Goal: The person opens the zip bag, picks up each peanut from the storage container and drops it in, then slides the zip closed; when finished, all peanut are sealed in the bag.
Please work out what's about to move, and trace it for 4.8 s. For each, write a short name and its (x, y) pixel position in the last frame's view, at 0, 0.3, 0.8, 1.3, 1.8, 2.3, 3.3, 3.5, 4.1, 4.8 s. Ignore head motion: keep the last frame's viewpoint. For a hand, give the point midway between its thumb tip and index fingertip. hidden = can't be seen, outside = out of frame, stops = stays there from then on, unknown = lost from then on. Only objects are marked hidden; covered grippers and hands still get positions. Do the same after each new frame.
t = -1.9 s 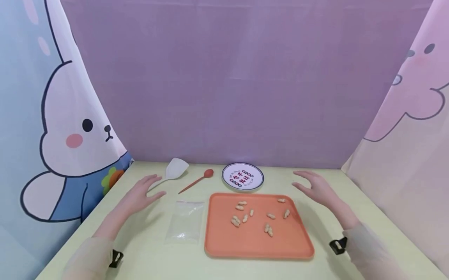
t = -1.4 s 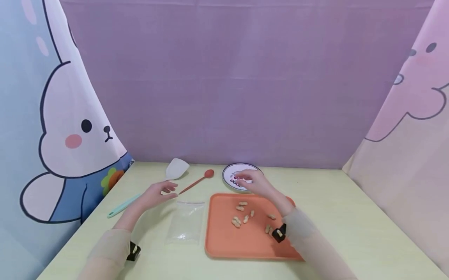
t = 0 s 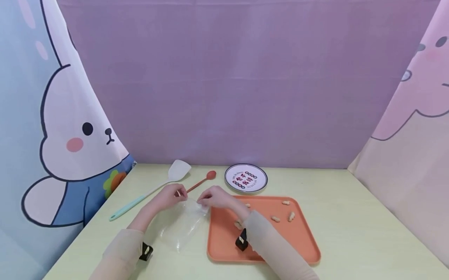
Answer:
clear zip bag: (184, 223) (186, 219) (183, 215) (184, 215) (192, 203) (193, 203) (195, 198) stops
left hand: (184, 199) (188, 194) (194, 197) (192, 199) (186, 200) (188, 200) (188, 193) (190, 196) (199, 191) (197, 192)
right hand: (196, 203) (198, 200) (197, 199) (196, 197) (200, 190) (205, 190) (206, 191) (206, 191) (203, 192) (203, 194)

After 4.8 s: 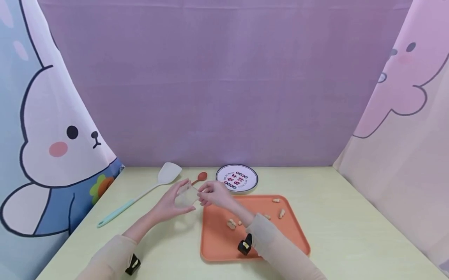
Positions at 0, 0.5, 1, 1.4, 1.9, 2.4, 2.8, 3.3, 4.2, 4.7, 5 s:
peanut in shell: (281, 214) (281, 214) (281, 214) (281, 214) (280, 216) (279, 215) (278, 213) (266, 199) (215, 191) (199, 194) (197, 196)
right hand: (196, 195) (224, 189) (260, 191) (277, 204) (280, 215) (279, 218) (279, 215) (266, 201) (218, 192) (201, 195) (199, 196)

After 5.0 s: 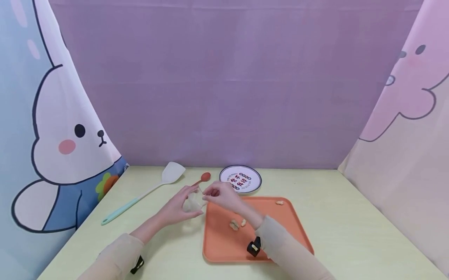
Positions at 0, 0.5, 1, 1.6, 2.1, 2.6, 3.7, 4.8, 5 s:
peanut in shell: (269, 219) (269, 219) (269, 219) (269, 219) (269, 219) (270, 219) (269, 219) (220, 192) (211, 191)
right hand: (202, 197) (204, 198) (224, 196) (258, 202) (269, 213) (270, 221) (269, 219) (220, 194) (210, 194)

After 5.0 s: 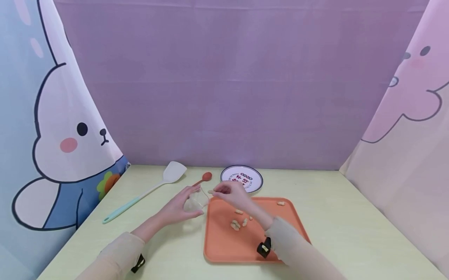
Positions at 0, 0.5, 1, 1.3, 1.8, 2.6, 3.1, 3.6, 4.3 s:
peanut in shell: (212, 191) (200, 196) hidden hidden hidden hidden hidden hidden hidden
right hand: (211, 194) (201, 198) (201, 198) (207, 197) (243, 191) (278, 202) (280, 208) (282, 209) (280, 204)

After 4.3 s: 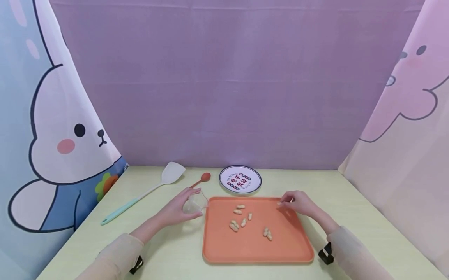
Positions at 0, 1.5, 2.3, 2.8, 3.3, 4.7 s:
peanut in shell: (280, 203) (226, 193) (198, 199) hidden hidden hidden
right hand: (279, 204) (223, 195) (198, 199) (206, 197) (238, 203) (266, 237)

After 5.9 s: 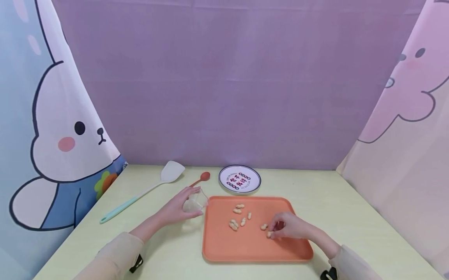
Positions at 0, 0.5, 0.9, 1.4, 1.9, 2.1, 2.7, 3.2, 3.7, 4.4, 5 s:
peanut in shell: (269, 234) (266, 224) (247, 213) (221, 199) (204, 198) (201, 198) hidden hidden hidden hidden hidden
right hand: (270, 235) (264, 226) (245, 215) (220, 200) (204, 199) (201, 199) (202, 200) (218, 201) (242, 211) (262, 224) (262, 227)

